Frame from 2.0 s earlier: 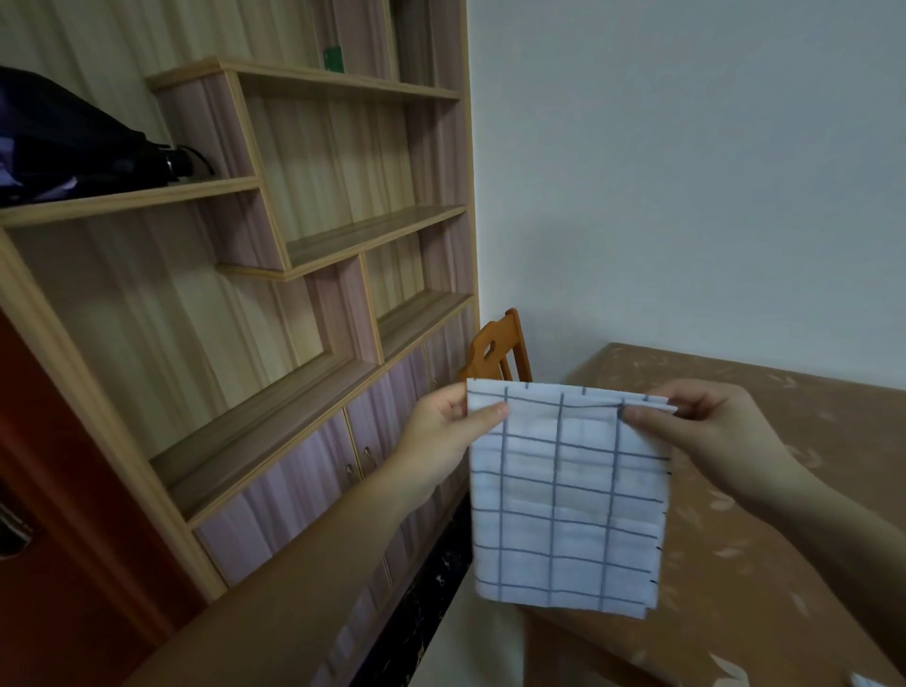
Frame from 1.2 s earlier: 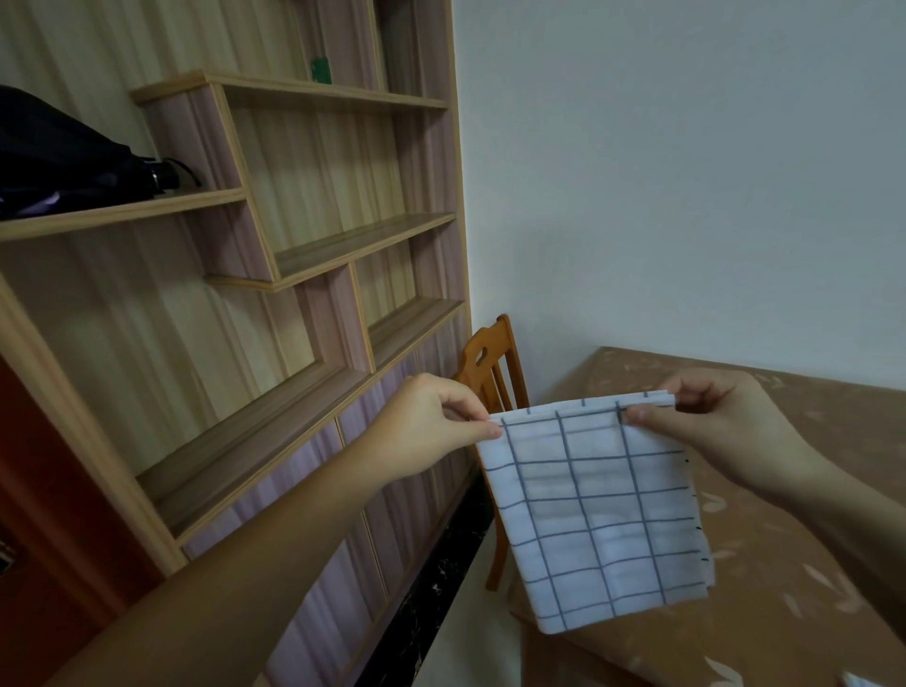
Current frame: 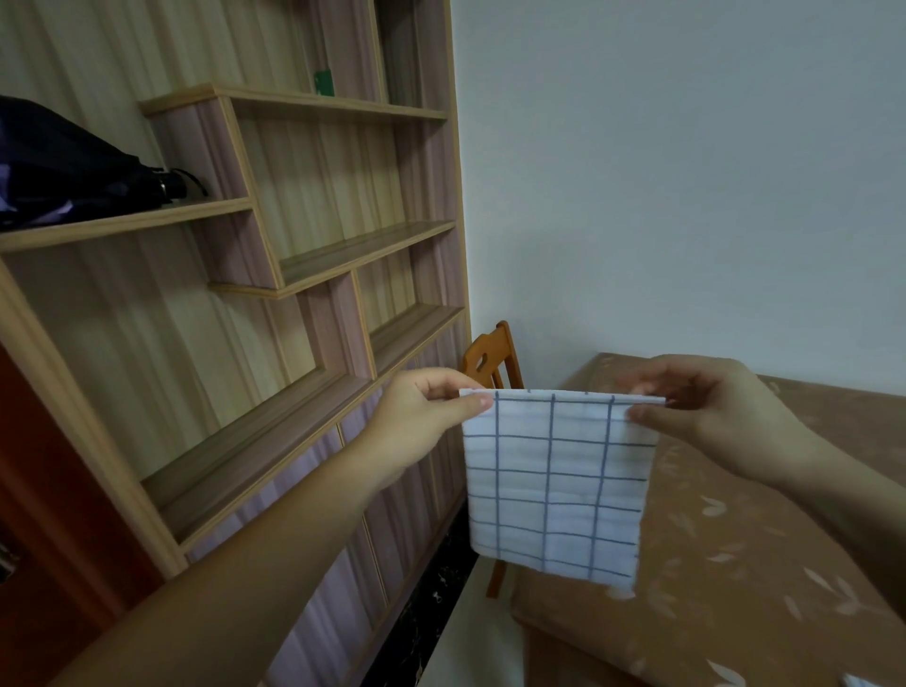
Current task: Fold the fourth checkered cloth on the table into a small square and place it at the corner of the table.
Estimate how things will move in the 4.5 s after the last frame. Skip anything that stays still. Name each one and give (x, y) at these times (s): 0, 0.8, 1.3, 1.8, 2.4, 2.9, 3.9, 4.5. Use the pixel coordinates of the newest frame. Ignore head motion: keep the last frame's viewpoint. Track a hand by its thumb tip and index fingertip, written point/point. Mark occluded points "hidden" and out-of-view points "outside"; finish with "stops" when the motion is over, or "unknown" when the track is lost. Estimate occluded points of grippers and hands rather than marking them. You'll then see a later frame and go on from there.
white checkered cloth: (556, 484) (550, 503) (602, 496) (576, 457) (593, 522) (563, 527) (564, 498) (548, 438)
left hand: (488, 399)/(493, 395) (519, 370)/(524, 404) (514, 440)/(481, 473) (514, 420)/(522, 430) (496, 445)/(513, 438) (525, 447)/(537, 450) (508, 382)/(493, 441) (533, 427)/(544, 416)
right hand: (629, 413)/(621, 390) (543, 392)/(558, 429) (601, 342)/(609, 379) (645, 412)/(589, 422) (641, 465)/(627, 494) (624, 519)/(576, 442) (605, 435)/(629, 492) (610, 402)/(615, 466)

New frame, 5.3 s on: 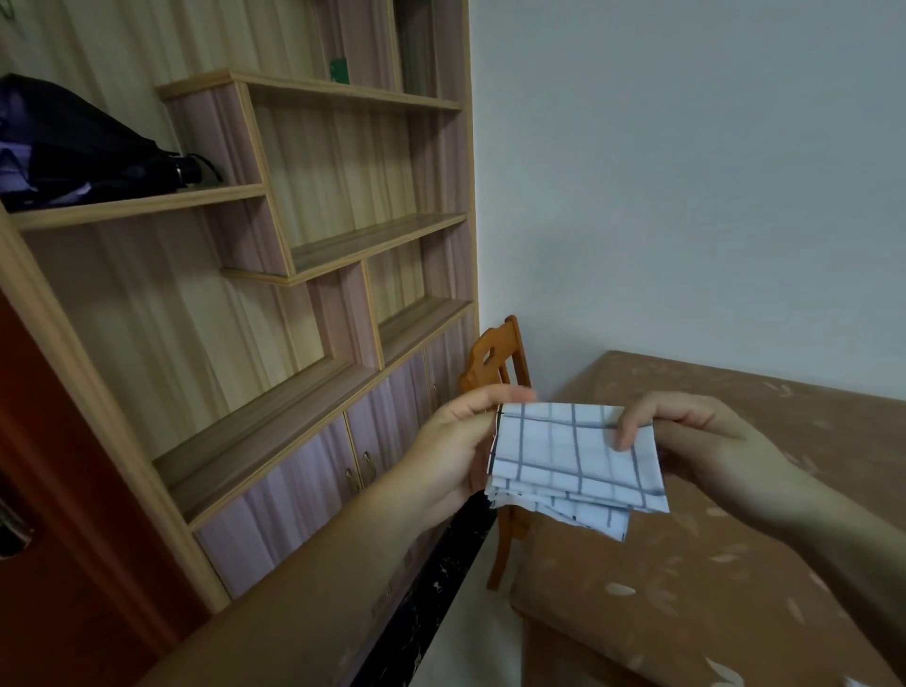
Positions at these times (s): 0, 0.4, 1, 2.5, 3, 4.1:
white checkered cloth: (575, 463) (576, 452) (529, 451) (596, 428) (606, 420) (602, 418)
left hand: (516, 408)/(543, 399) (539, 418)/(551, 426) (489, 430)/(497, 431) (576, 426)/(576, 433) (589, 424)/(588, 416) (584, 427)/(579, 427)
right hand: (637, 423)/(627, 455) (620, 403)/(595, 371) (525, 412)/(512, 408) (596, 425)/(600, 432) (611, 427)/(617, 428) (609, 432)/(609, 424)

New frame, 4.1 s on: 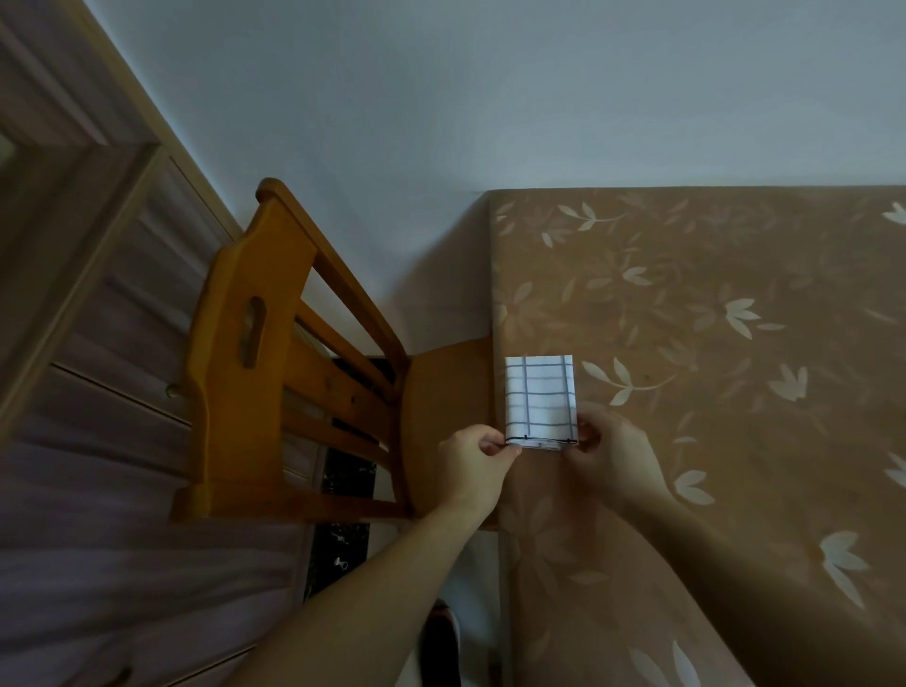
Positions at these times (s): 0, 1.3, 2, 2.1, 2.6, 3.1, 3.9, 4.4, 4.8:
left hand: (516, 441)/(504, 438) outside outside outside outside outside unknown
right hand: (566, 442)/(558, 416) outside outside outside outside outside unknown

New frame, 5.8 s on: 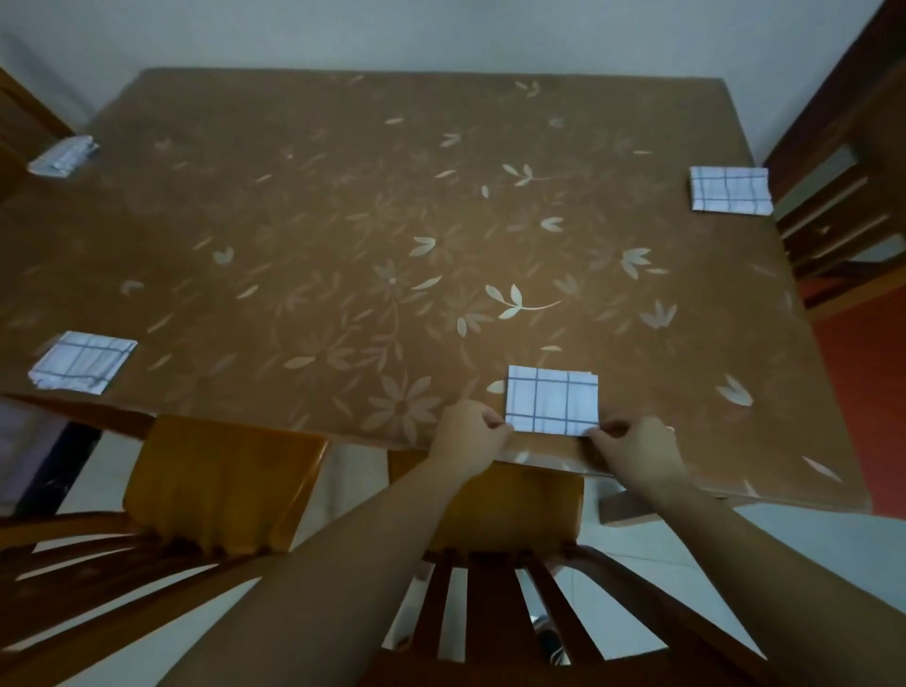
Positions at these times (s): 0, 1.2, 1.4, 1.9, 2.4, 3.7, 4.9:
white checkered cloth: (552, 401) (490, 410) stops
left hand: (510, 424)/(507, 431) (504, 370)/(497, 325) (607, 358)/(581, 309) outside outside (735, 205)/(692, 192) (746, 208)/(737, 214)
right hand: (591, 429)/(591, 436) (707, 385)/(730, 336) (876, 375)/(905, 310) outside outside (756, 176)/(747, 171) (736, 161)/(735, 168)

